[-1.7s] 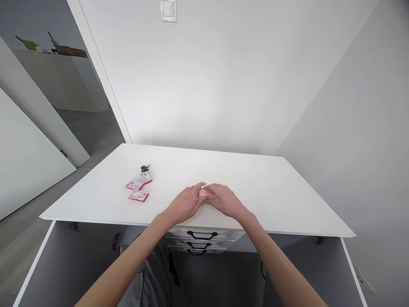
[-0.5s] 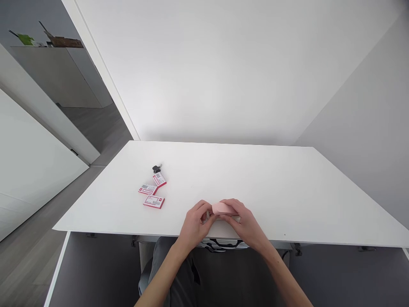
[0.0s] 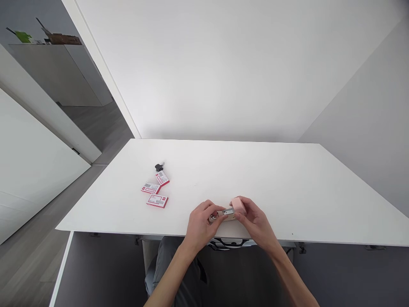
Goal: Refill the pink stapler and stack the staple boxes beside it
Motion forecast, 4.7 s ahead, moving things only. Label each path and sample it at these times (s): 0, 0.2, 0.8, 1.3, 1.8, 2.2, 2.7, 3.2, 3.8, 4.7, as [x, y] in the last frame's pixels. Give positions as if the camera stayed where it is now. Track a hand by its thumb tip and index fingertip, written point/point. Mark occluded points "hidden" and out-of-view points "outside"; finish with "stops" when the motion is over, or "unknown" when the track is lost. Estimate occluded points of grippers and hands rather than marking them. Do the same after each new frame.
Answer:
pink stapler: [231, 211] [235, 211] [239, 213] [240, 213] [245, 210] stops
red and white staple box: [157, 200] [157, 200] [157, 200] [157, 200] [157, 200] [160, 200] [191, 211] [241, 244] [214, 236] [201, 213]
left hand: [225, 214]/[226, 211] [227, 215]/[228, 211] [229, 217]/[232, 211] [229, 217]/[227, 209] [197, 200]/[195, 193] [170, 202]/[150, 195] [194, 221]/[175, 201] [247, 270]/[236, 231] [212, 237]/[198, 226] [191, 211]/[191, 200]
right hand: [236, 212]/[233, 202] [238, 211]/[236, 203] [239, 211]/[238, 206] [270, 208]/[253, 191] [267, 197]/[253, 198] [263, 198]/[252, 200] [275, 200]/[266, 200] [243, 247]/[230, 236] [236, 247]/[223, 242] [211, 213]/[207, 210]

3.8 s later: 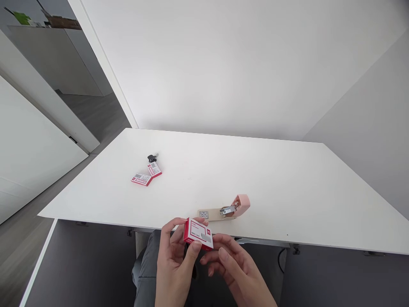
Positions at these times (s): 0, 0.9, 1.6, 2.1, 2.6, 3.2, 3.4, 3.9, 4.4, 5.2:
red and white staple box: [199, 234] [187, 209] [187, 198] [185, 190] [184, 190] [185, 189] [189, 190] [186, 191] [183, 193] [174, 190]
left hand: [195, 235]/[183, 222] [175, 206]/[178, 194] [168, 194]/[177, 188] [171, 187]/[179, 182] [177, 194]/[183, 185] [175, 194]/[177, 184] [176, 195]/[178, 186] [175, 195]/[176, 182] [175, 196]/[176, 179] [168, 191]/[164, 188]
right hand: [221, 248]/[208, 241] [197, 209]/[194, 206] [198, 195]/[195, 201] [198, 196]/[192, 200] [196, 190]/[186, 192] [198, 192]/[194, 192] [200, 190]/[201, 183] [196, 192]/[192, 182] [192, 196]/[189, 187] unknown

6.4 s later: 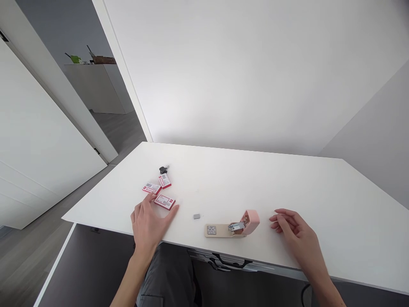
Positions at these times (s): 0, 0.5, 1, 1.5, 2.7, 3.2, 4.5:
pink stapler: [237, 227] [237, 227] [237, 227] [237, 227] [237, 227] [241, 216] [232, 218]
small silver strip of staples: [197, 216] [197, 216] [215, 218] [237, 221] hidden hidden hidden
left hand: [175, 205]/[155, 194] [174, 204]/[154, 192] [197, 214]/[199, 212] [233, 221]/[236, 221] [243, 231]/[266, 218] [237, 228]/[251, 208] [177, 201]/[163, 190]

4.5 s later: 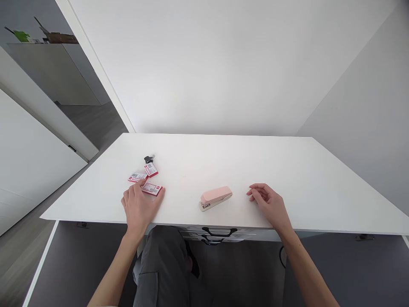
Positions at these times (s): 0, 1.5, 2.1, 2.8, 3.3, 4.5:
pink stapler: [216, 197] [218, 193] [219, 191] [221, 187] stops
red and white staple box: [151, 188] [164, 194] [165, 194] [169, 195] [170, 195] [205, 194]
left hand: [162, 188]/[147, 180] [173, 198]/[167, 184] [173, 198]/[165, 184] [174, 197]/[167, 186] [175, 198]/[168, 186] [211, 207]/[207, 182]
right hand: [252, 188]/[251, 189] [224, 202]/[231, 201] [224, 203]/[234, 204] [224, 200]/[235, 202] [224, 203]/[228, 189] [224, 203]/[223, 195]

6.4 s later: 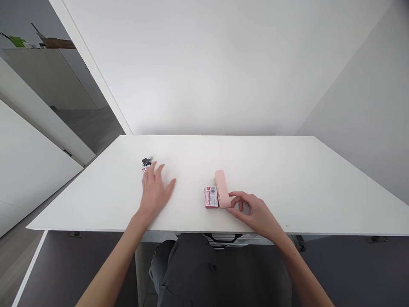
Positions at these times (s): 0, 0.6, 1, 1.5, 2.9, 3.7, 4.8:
red and white staple box: [144, 171] [178, 183] [207, 192] [213, 194] stops
black binder clip: [146, 161] [146, 161] [146, 161] [146, 161] [146, 161] [157, 166] [212, 180]
left hand: [174, 179]/[165, 165] [180, 189]/[181, 178] [208, 205]/[206, 182] [212, 211]/[209, 179] [201, 192]/[196, 173] [163, 169]/[160, 161] [202, 182]/[209, 166]

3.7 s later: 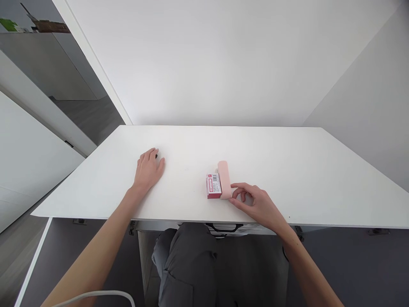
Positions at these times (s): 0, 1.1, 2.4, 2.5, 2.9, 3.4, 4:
pink stapler: [225, 180] [225, 180] [225, 180] [225, 180] [225, 180] [244, 179] [307, 169]
red and white staple box: [214, 197] [214, 197] [214, 197] [214, 197] [214, 197] [234, 195] [297, 184]
red and white staple box: [214, 194] [214, 194] [214, 194] [214, 194] [214, 194] [234, 192] [296, 180]
red and white staple box: [213, 183] [213, 183] [213, 183] [213, 183] [213, 183] [233, 181] [295, 172]
black binder clip: [157, 156] [213, 170] [209, 174] [209, 174] [209, 174] [224, 172] [282, 163]
left hand: [163, 159]/[160, 151] [203, 172]/[210, 155] [144, 176]/[144, 165] stops
right hand: [232, 199]/[230, 190] [233, 197]/[230, 189] [154, 206]/[164, 179] [157, 196]/[170, 173] [173, 182]/[188, 166] [197, 173]/[209, 160] [253, 163]/[258, 153]

